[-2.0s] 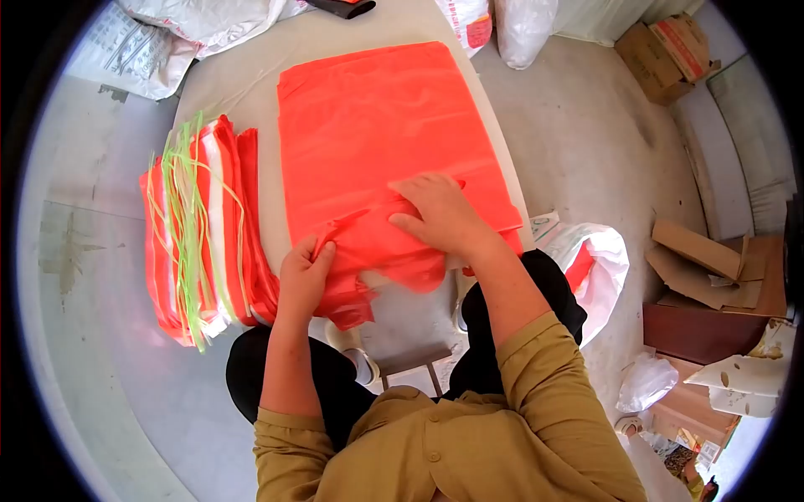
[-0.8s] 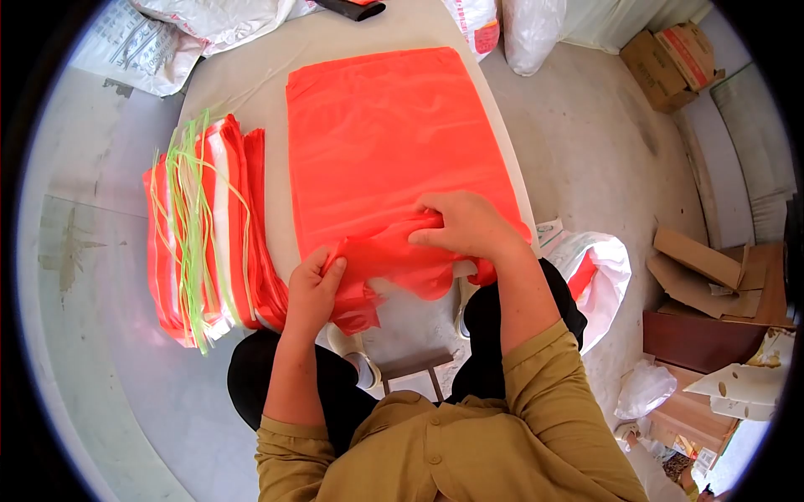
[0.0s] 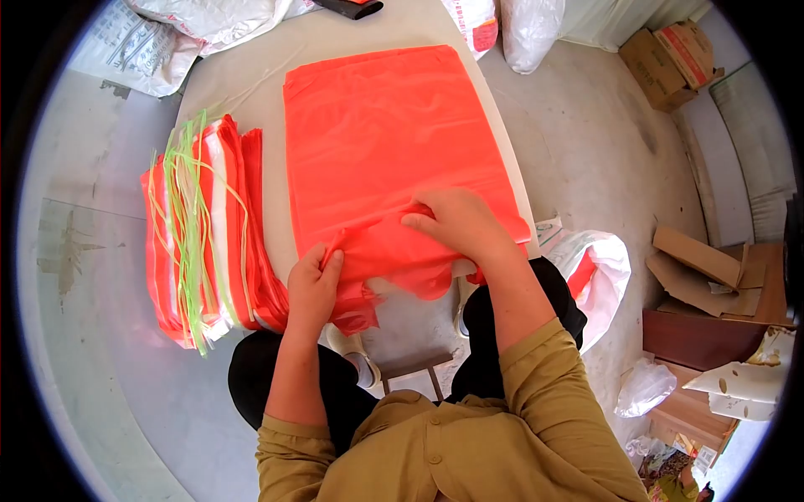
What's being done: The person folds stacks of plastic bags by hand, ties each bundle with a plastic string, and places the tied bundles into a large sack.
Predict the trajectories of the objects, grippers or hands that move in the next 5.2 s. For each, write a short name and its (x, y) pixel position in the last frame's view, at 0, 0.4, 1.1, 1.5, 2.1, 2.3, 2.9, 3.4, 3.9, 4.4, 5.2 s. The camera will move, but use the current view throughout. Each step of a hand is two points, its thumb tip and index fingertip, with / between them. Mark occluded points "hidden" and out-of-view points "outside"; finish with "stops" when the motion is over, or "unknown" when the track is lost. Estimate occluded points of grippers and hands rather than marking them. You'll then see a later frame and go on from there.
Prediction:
bundle of red plastic bags: (384, 228) (391, 227) (408, 225) (404, 229) (408, 229) (410, 228) (413, 235) (413, 221) (412, 216) (402, 220) (406, 223)
left hand: (339, 252)/(336, 261) (337, 248)/(329, 242) (333, 246)/(323, 241) (321, 261)/(309, 250) (337, 283)/(338, 240) (332, 279)/(340, 239) (317, 264)/(309, 242) (320, 239)/(304, 213) (321, 240)/(312, 220) (316, 244)/(307, 220) (323, 266)/(330, 232)
right hand: (409, 220)/(422, 210) (428, 205)/(438, 186) (482, 208)/(492, 196) (500, 234)/(489, 211) (509, 229)/(486, 204) (507, 228)/(487, 207) (512, 226)/(514, 222) (512, 192)/(517, 166) (509, 191)/(508, 168) (476, 228)/(469, 186) (486, 237)/(463, 211)

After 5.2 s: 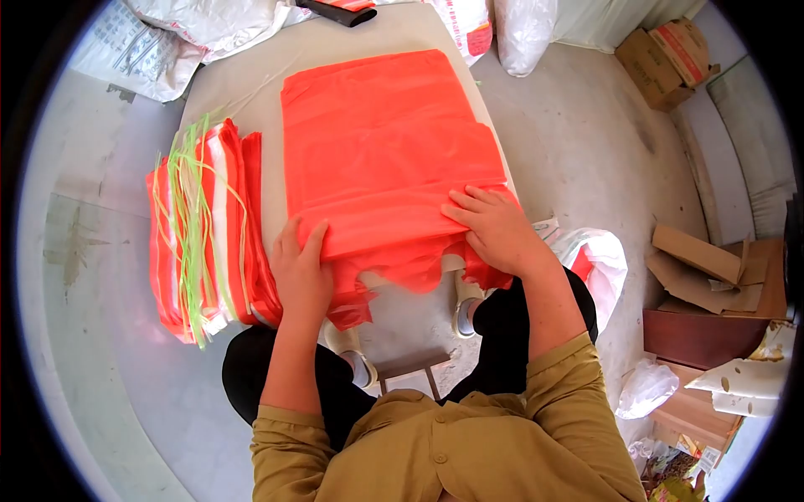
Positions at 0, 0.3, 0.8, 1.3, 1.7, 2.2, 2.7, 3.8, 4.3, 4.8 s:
bundle of red plastic bags: (394, 218) (404, 234) (403, 229) (401, 228) (398, 228) (397, 227) (401, 229) (362, 226) (357, 251) (349, 256)
left hand: (316, 260)/(322, 227) (314, 272)/(326, 251) (302, 237)/(290, 223) (312, 248)/(310, 223) (338, 247)/(324, 213) (373, 266)/(376, 221) (382, 259)/(382, 217) (356, 260)/(360, 240) (345, 275)/(329, 249) (262, 277)/(254, 276)
right hand: (474, 231)/(450, 207) (499, 240)/(471, 218) (495, 195)/(499, 167) (497, 204)/(493, 181) (429, 246)/(414, 212) (432, 254)/(405, 218) (424, 243)/(402, 215) (454, 184)/(398, 201) (374, 265)/(372, 242) (374, 257)/(369, 244)

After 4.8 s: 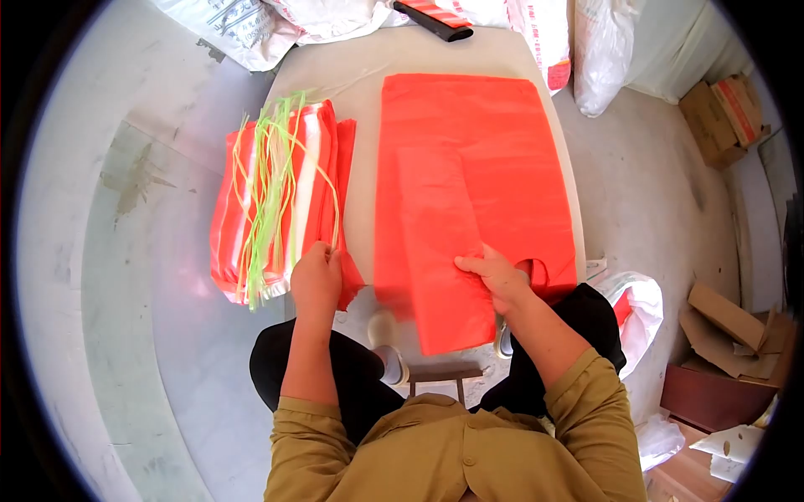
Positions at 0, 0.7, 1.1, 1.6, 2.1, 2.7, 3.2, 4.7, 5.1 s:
bundle of red plastic bags: (442, 248) (439, 245) (447, 240) (453, 239) (466, 230) stops
yellow-green plastic string: (329, 186) (357, 186) (363, 187) (364, 188) (368, 204) (513, 207) (442, 222) (422, 231) (429, 232)
left hand: (337, 254)/(328, 251) (419, 247)/(427, 241) (414, 217)/(433, 213) (412, 213)/(430, 209) (385, 212)/(393, 202) (436, 229)/(432, 198) (427, 222)/(437, 229) (428, 232)/(426, 230) (434, 236)/(431, 238)
right hand: (456, 256)/(450, 244) (451, 254)/(443, 250) (461, 248)/(453, 244) (467, 250)/(461, 247) (493, 233)/(496, 231) (539, 204)/(540, 198) (477, 211)/(477, 192) (432, 232)/(437, 240) (450, 239)/(446, 232)

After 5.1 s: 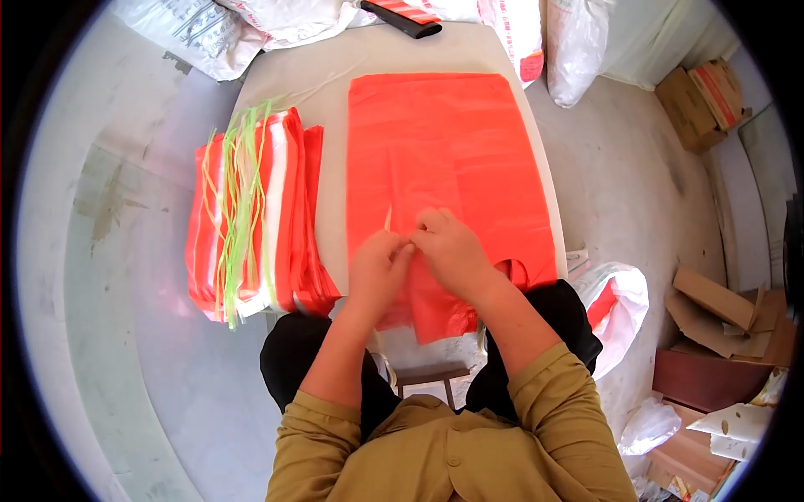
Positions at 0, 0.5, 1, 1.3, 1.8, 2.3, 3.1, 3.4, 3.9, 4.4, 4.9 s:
bundle of red plastic bags: (427, 238) (427, 238) (427, 238) (427, 238) (427, 238) (427, 238) (427, 238) (427, 238) (430, 252) (467, 331) (692, 352)
yellow-green plastic string: (402, 240) (405, 245) (398, 244) (395, 245) (412, 248) (401, 237) (411, 243) (401, 244) (411, 247) (418, 265) (630, 322)
left hand: (407, 244)/(405, 246) (398, 240)/(397, 246) (392, 248)/(383, 251) (388, 247)/(380, 251) (397, 248)/(404, 234) (400, 240)/(400, 244) (400, 244)/(398, 244) (387, 239)/(386, 236) (396, 249)/(384, 228) (396, 268)/(405, 253) (513, 359)/(514, 313)
right hand: (424, 247)/(420, 239) (412, 248)/(419, 248) (410, 240)/(416, 254) (406, 247)/(417, 253) (405, 246)/(408, 244) (410, 244)/(407, 237) (414, 250)/(404, 245) (412, 253)/(412, 249) (436, 226)/(454, 191) (434, 311)/(449, 254) (634, 352)/(652, 324)

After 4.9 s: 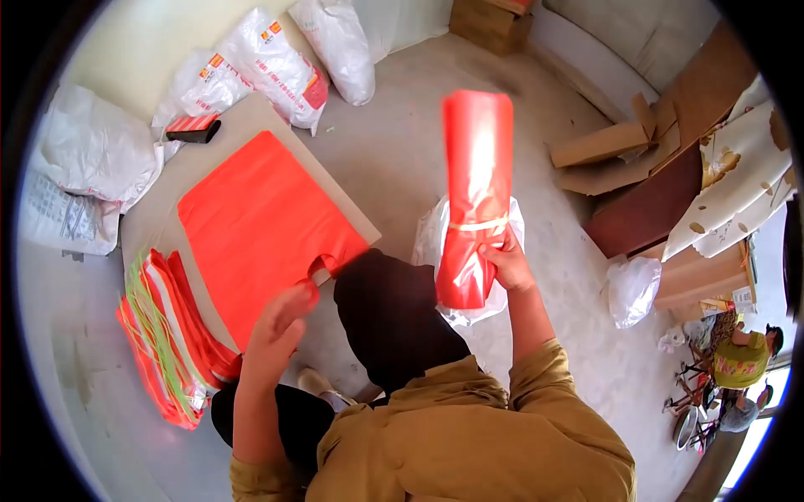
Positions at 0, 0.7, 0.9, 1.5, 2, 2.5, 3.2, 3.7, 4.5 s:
bundle of red plastic bags: (475, 201) (473, 254) (474, 254) (475, 253) (477, 258) (461, 232) stops
yellow-green plastic string: (477, 226) (469, 260) (472, 262) (470, 255) (471, 267) (475, 262) hidden hidden hidden
left hand: (301, 320)/(299, 290) (283, 357)/(289, 350) (284, 361)/(290, 353) (281, 372)/(287, 365) (280, 374)/(288, 368) (296, 372)/(301, 365) (265, 354)/(258, 348) (272, 360)/(274, 353) (257, 360)/(257, 348)
right hand: (478, 246)/(482, 212) (462, 287)/(483, 269) (459, 295)/(481, 279) (456, 311)/(459, 308) (456, 311)/(459, 307) (456, 309)/(453, 305) (311, 306)/(303, 302) (284, 348)/(280, 328) (266, 337)/(257, 323)

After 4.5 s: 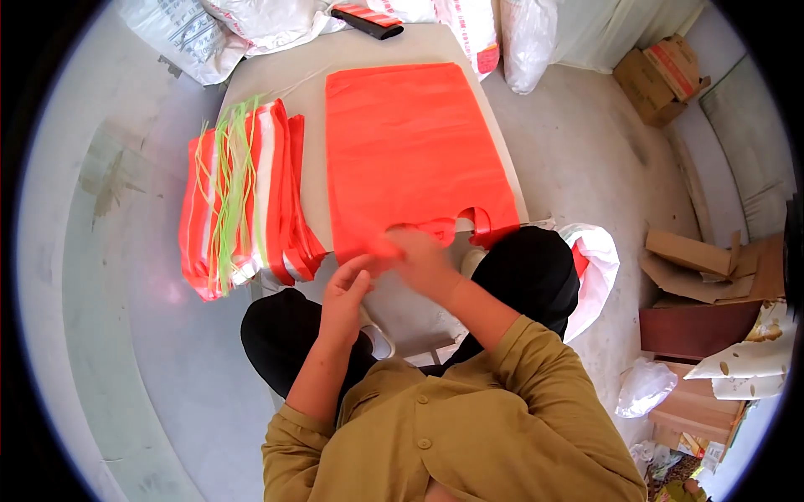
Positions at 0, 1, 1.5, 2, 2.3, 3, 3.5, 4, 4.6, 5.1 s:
left hand: (366, 271)/(369, 258) (389, 234)/(401, 209) (414, 230)/(429, 206) (414, 231)/(429, 206) (413, 232)/(428, 206) (413, 232)/(429, 208) (414, 230)/(430, 208) (421, 231)/(435, 201) (423, 236)/(431, 206) (417, 203)/(411, 192)
right hand: (387, 253)/(387, 234) (445, 196)/(452, 166) (466, 240)/(462, 226) (476, 229)/(478, 216) (474, 216)/(475, 206) (466, 215)/(464, 198) (447, 178)/(441, 153) (438, 187)/(432, 167) (440, 227)/(440, 220) (443, 215)/(431, 201)

